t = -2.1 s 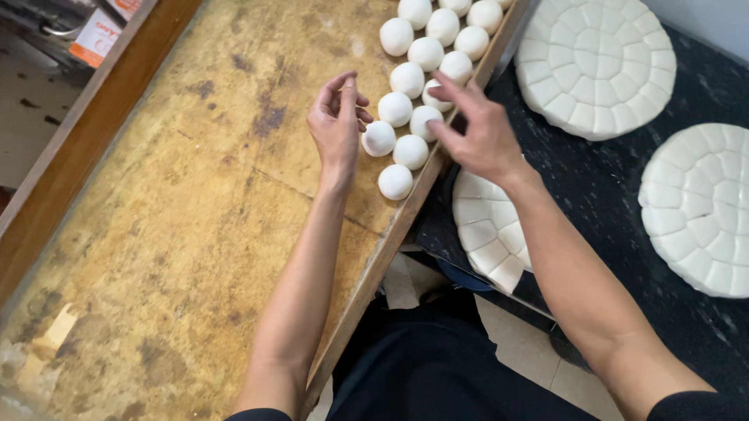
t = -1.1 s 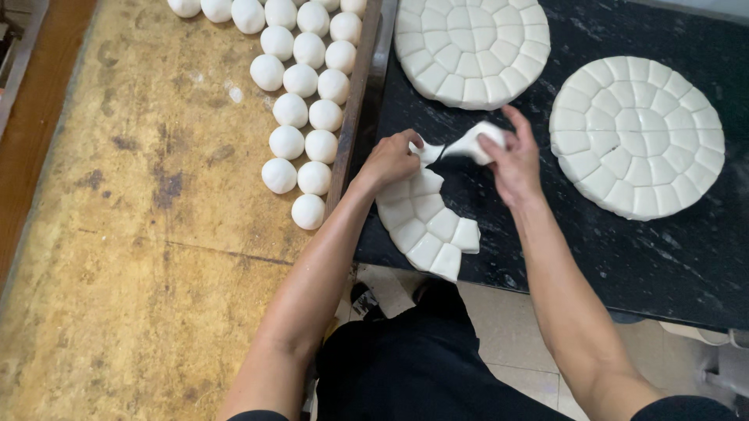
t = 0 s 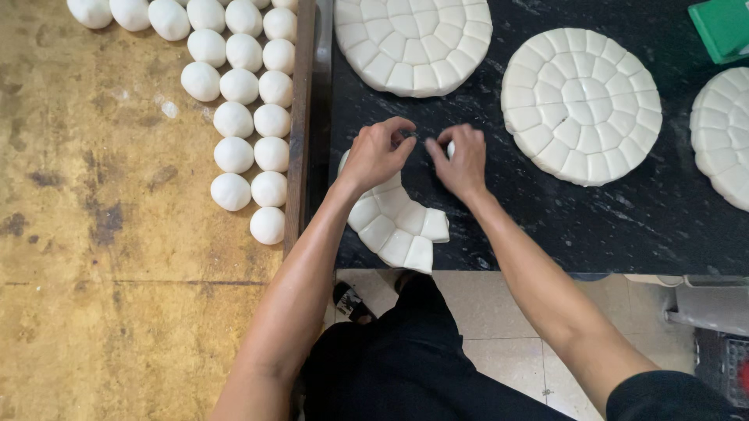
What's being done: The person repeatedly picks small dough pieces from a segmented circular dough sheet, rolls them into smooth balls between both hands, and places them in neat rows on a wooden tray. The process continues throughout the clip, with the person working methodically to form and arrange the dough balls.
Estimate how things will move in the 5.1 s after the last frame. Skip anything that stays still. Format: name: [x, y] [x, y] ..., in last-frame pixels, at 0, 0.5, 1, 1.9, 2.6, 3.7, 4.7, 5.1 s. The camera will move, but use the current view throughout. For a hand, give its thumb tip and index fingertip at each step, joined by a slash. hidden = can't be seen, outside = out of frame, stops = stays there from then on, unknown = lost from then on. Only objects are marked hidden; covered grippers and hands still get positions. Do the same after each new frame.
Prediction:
white dough piece: [454, 149] [465, 123] [469, 120] [488, 146] [477, 137] [239, 224] stops
white dough piece: hidden hidden hidden hidden hidden [332, 192] [477, 149] [454, 156]
left hand: [412, 140]/[412, 125] [420, 140]/[419, 126] [416, 142]/[421, 126] [421, 143]/[420, 124] [427, 134]/[421, 114] [113, 221]/[87, 207] [412, 113]/[412, 103] [427, 108]/[429, 102]
right hand: [431, 143]/[444, 141] [443, 116]/[457, 117] [448, 110]/[461, 112] [470, 134]/[480, 134] [464, 129]/[474, 123] [235, 232]/[189, 198] [466, 145]/[469, 137] [437, 150]/[446, 146]

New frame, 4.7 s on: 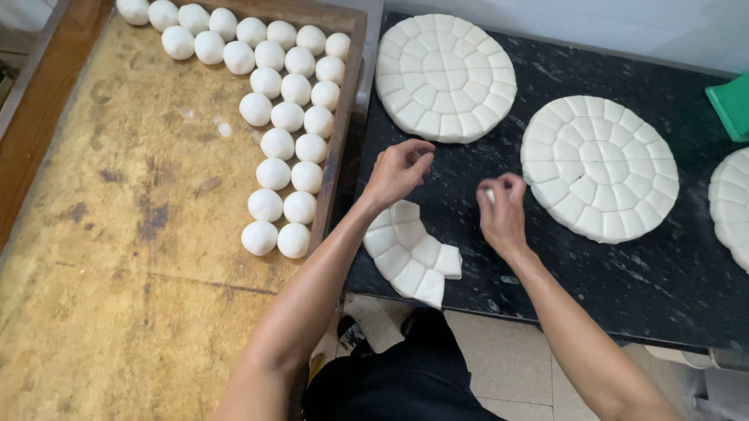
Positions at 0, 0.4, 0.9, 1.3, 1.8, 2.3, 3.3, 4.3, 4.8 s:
white dough piece: [491, 196] [470, 201] [475, 187] [504, 183] [503, 192] [501, 205] [487, 228] [488, 191] [283, 131]
left hand: [431, 157]/[433, 148] [445, 154]/[448, 149] [440, 151]/[443, 148] [442, 152]/[444, 150] [441, 150]/[444, 149] [441, 149]/[444, 146] [439, 151]/[440, 145] [397, 119]/[399, 112] [185, 153]/[186, 136]
right hand: [481, 192]/[485, 185] [454, 194]/[463, 191] [453, 181]/[468, 179] [483, 168]/[495, 172] [487, 178]/[495, 180] [482, 196]/[495, 196] [471, 221]/[482, 214] [469, 202]/[488, 181] [274, 151]/[258, 113]

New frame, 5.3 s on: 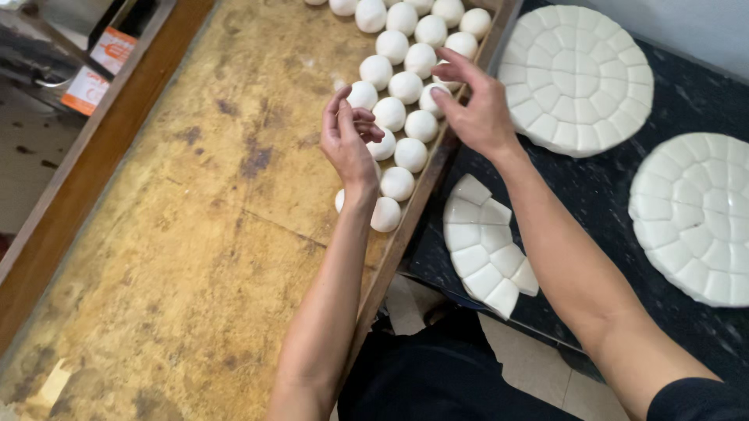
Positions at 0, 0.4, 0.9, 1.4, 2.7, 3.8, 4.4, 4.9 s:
white dough piece: [470, 189] [485, 192] [647, 167] [579, 201] [567, 244] [561, 238] [570, 244] [562, 237]
left hand: [343, 101]/[351, 86] [535, 126]/[543, 113] [558, 158]/[555, 152] [566, 164]/[562, 152] [572, 172]/[573, 156] [573, 172]/[575, 156] [575, 177]/[578, 162] [574, 181]/[576, 165]
right hand: [438, 95]/[443, 56] [473, 197]/[482, 181] [635, 157]/[661, 142] [567, 187]/[580, 189] [558, 245]/[568, 236] [557, 236]/[567, 230] [561, 238]/[576, 233] [559, 233]/[572, 228]

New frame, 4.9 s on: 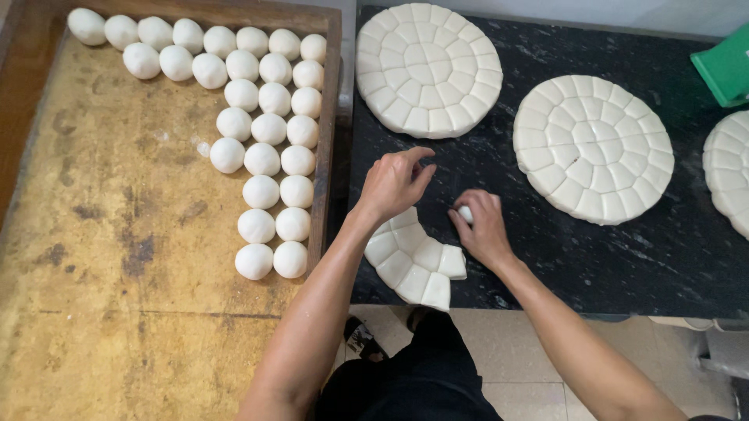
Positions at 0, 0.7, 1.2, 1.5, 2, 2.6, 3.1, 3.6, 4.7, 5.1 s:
white dough piece: [466, 214] [473, 190] [248, 173] [225, 189] [231, 189] stops
white dough piece: [404, 218] [404, 218] [404, 218] [404, 218] [404, 218] [439, 198] [474, 200] [482, 218] [473, 214] [451, 201]
left hand: [432, 169]/[430, 154] [381, 150]/[381, 140] [145, 207]/[144, 191] [141, 224]/[138, 208] [384, 151]/[388, 137] [413, 165]/[411, 158] [422, 155]/[420, 148] [427, 162]/[422, 152] stops
right hand: [454, 214]/[462, 206] [468, 209]/[476, 180] [238, 199]/[213, 162] [213, 205]/[171, 162] [402, 205]/[403, 196] [431, 198]/[452, 166] [468, 186]/[472, 178] [469, 220]/[473, 212] [460, 211]/[469, 204] [438, 203]/[445, 197]

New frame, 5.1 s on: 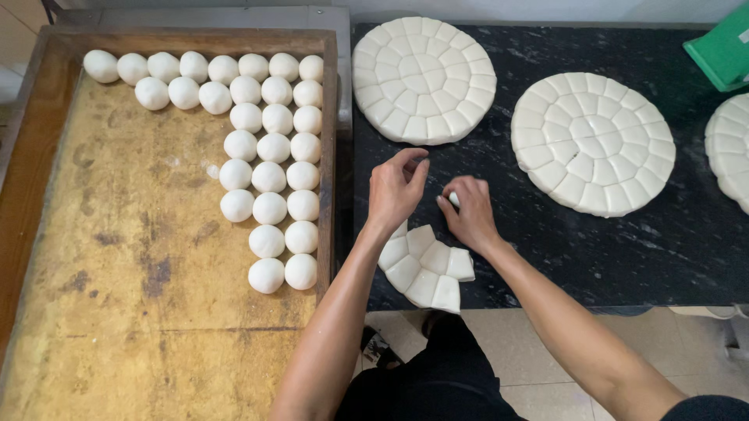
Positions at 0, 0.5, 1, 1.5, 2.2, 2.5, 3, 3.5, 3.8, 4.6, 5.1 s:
white dough piece: [455, 200] [459, 192] [467, 180] [469, 171] [465, 208] [489, 162] [418, 167] [219, 240] [234, 231] stops
white dough piece: [461, 264] [461, 264] [461, 264] [461, 264] [461, 264] [461, 264] [461, 264] [461, 264] [461, 264] [497, 253] [521, 204]
left hand: [427, 162]/[426, 152] [430, 164]/[428, 154] [430, 163]/[428, 153] [425, 157]/[426, 152] [420, 158]/[421, 153] [425, 157]/[426, 153] [280, 169]/[293, 160] [141, 284]/[148, 266] [215, 218]/[229, 204] [443, 249]/[456, 249] [453, 212]/[457, 203]
right hand: [443, 203]/[448, 196] [439, 192]/[449, 187] [446, 176]/[459, 173] [448, 168]/[462, 166] [452, 209]/[460, 201] [472, 157]/[483, 160] [407, 188]/[404, 156] [219, 263]/[161, 230] [313, 193]/[299, 162] [493, 248]/[499, 238] [502, 199]/[514, 198]

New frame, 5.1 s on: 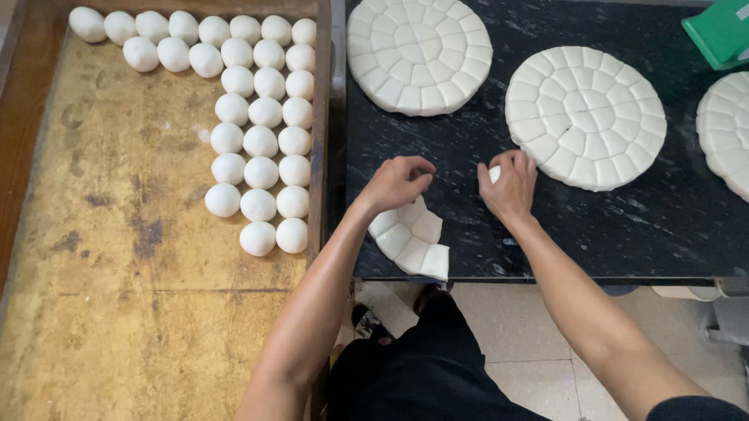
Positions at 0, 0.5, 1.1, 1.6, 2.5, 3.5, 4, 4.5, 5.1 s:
white dough piece: [496, 174] [488, 186] [475, 168] [465, 177] [425, 183] [445, 159] hidden hidden [65, 37]
left hand: [426, 180]/[431, 171] [418, 161]/[421, 149] [408, 152]/[408, 138] [399, 145]/[399, 132] [399, 142]/[396, 131] [358, 118]/[362, 110] [181, 100]/[195, 95] [120, 107]/[139, 107] [114, 86]/[129, 87]
right hand: [477, 168]/[489, 167] [474, 184]/[484, 178] [454, 158]/[467, 157] [446, 174]/[457, 167] [409, 184]/[414, 177] [426, 155]/[438, 144] [247, 165]/[246, 138] [97, 139]/[72, 107] [64, 47]/[12, 4]

